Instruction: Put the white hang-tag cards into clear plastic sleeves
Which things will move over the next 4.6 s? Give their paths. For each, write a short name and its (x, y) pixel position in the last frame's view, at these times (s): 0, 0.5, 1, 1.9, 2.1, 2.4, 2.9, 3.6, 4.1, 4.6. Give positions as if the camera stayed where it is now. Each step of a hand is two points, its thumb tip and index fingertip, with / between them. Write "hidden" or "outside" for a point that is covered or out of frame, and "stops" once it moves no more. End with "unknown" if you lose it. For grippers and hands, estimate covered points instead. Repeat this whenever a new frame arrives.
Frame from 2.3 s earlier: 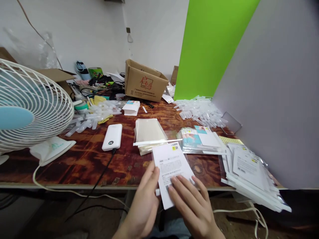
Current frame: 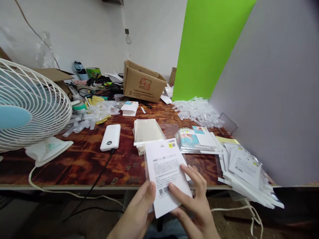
white hang-tag card: (168, 177) (193, 165) (246, 166) (246, 166) (246, 166) (246, 166) (246, 166) (246, 166) (246, 166) hidden
clear plastic sleeve: (166, 169) (193, 172) (245, 169) (245, 169) (245, 169) (245, 169) (245, 169) (245, 169) (245, 169) hidden
white hang-tag card: hidden (169, 163) (169, 163) (175, 170) (176, 167) (181, 176) (174, 196) (181, 162) (203, 174) (243, 164)
clear plastic sleeve: (148, 131) (148, 131) (149, 132) (143, 138) (146, 144) (147, 146) (151, 154) (183, 169) (203, 182) (242, 168)
white hang-tag card: hidden hidden hidden hidden hidden (179, 164) (187, 178) stops
left hand: (154, 181)/(167, 172) (168, 189)/(182, 177) (139, 137)/(135, 137) (137, 141)/(139, 136) (141, 144)/(143, 138) (143, 146)/(145, 140) (146, 149)/(149, 143) (169, 185)/(177, 170) (201, 210)/(203, 178) (136, 133)/(130, 133)
right hand: (178, 203)/(171, 186) (199, 197)/(208, 173) (245, 176)/(250, 167) (185, 189)/(176, 178) (185, 188)/(178, 183) (195, 195)/(185, 188) (190, 222)/(182, 219) (183, 190)/(190, 172) (221, 206)/(218, 189) (227, 186)/(229, 171)

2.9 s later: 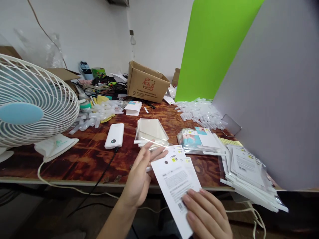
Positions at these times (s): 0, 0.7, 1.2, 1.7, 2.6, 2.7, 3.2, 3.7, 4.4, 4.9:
white hang-tag card: (178, 193) (185, 161) (206, 174) (246, 165) stops
clear plastic sleeve: (156, 153) (187, 167) (207, 181) (246, 169) stops
white hang-tag card: (190, 173) (190, 173) (190, 173) (190, 173) (181, 169) (182, 170) (182, 190) (176, 195) (175, 169) (208, 164)
clear plastic sleeve: (152, 131) (152, 131) (152, 131) (151, 131) (145, 143) (145, 144) (155, 150) (158, 149) (174, 164) (208, 172)
left hand: (150, 148)/(153, 141) (173, 183)/(180, 169) (205, 207)/(207, 177) (140, 132)/(134, 132) (139, 139)/(140, 134) (136, 139)/(137, 134) (149, 146)/(150, 138) (153, 150)/(154, 142) (163, 176)/(165, 163) (199, 206)/(203, 189)
right hand: (193, 220)/(185, 216) (187, 188)/(193, 171) (224, 205)/(221, 188) (230, 187)/(231, 172) (189, 188)/(182, 183) (188, 186)/(183, 181) (199, 217)/(188, 206) (187, 221)/(176, 215) (189, 191)/(178, 181) (209, 194)/(212, 173)

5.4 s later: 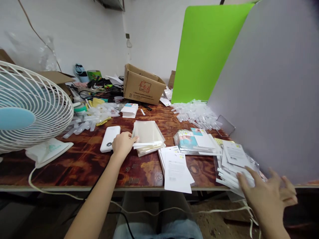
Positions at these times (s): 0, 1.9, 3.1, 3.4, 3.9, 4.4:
white hang-tag card: (177, 173) (179, 196) (196, 168) (225, 165) (237, 164) (237, 164)
clear plastic sleeve: (147, 133) (154, 153) (196, 174) (225, 174) (237, 167) (237, 167)
white hang-tag card: hidden hidden (176, 163) (176, 163) (187, 172) (192, 174)
left hand: (137, 137)/(133, 138) (153, 153)/(152, 144) (184, 187)/(183, 173) (186, 177)/(186, 165) (142, 138)/(133, 139) (133, 135)/(129, 138)
right hand: (240, 172)/(244, 167) (192, 225)/(183, 227) (201, 194)/(205, 181) (236, 186)/(239, 184) (199, 192)/(196, 174) (206, 195)/(201, 184)

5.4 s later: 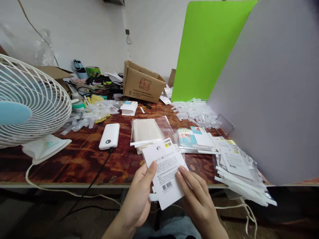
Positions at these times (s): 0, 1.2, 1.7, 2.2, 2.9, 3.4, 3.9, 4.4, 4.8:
white hang-tag card: (166, 174) (179, 161) (167, 185) (270, 159) (236, 160) stops
clear plastic sleeve: (162, 166) (178, 166) (170, 191) (265, 169) (236, 164) stops
clear plastic sleeve: (160, 133) (187, 153) (192, 170) (198, 187) (146, 162) (143, 156) (140, 155) (138, 149) (136, 150)
white hang-tag card: hidden hidden (174, 159) (174, 159) (176, 165) (178, 171) (182, 194) (175, 160) (175, 164)
left hand: (161, 161)/(162, 153) (168, 175)/(179, 174) (177, 222)/(196, 234) (173, 202)/(179, 195) (150, 168)/(145, 155) (141, 163)/(143, 153) (148, 160)/(141, 144) (152, 160)/(139, 147) (148, 162)/(139, 149)
right hand: (185, 190)/(179, 176) (187, 191)/(190, 175) (187, 201)/(179, 183) (262, 180)/(265, 178) (186, 185)/(177, 177) (188, 189)/(180, 184) (201, 223)/(189, 212) (184, 178)/(179, 171) (188, 184)/(185, 178)

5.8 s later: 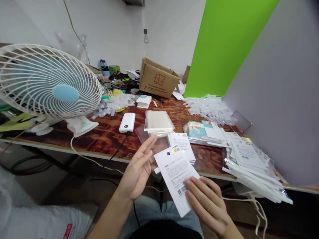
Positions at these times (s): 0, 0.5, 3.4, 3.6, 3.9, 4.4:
clear plastic sleeve: (154, 145) (180, 165) hidden hidden hidden hidden
white hang-tag card: (177, 179) (198, 181) hidden hidden hidden hidden
left hand: (155, 150)/(157, 138) (182, 184)/(182, 167) unknown

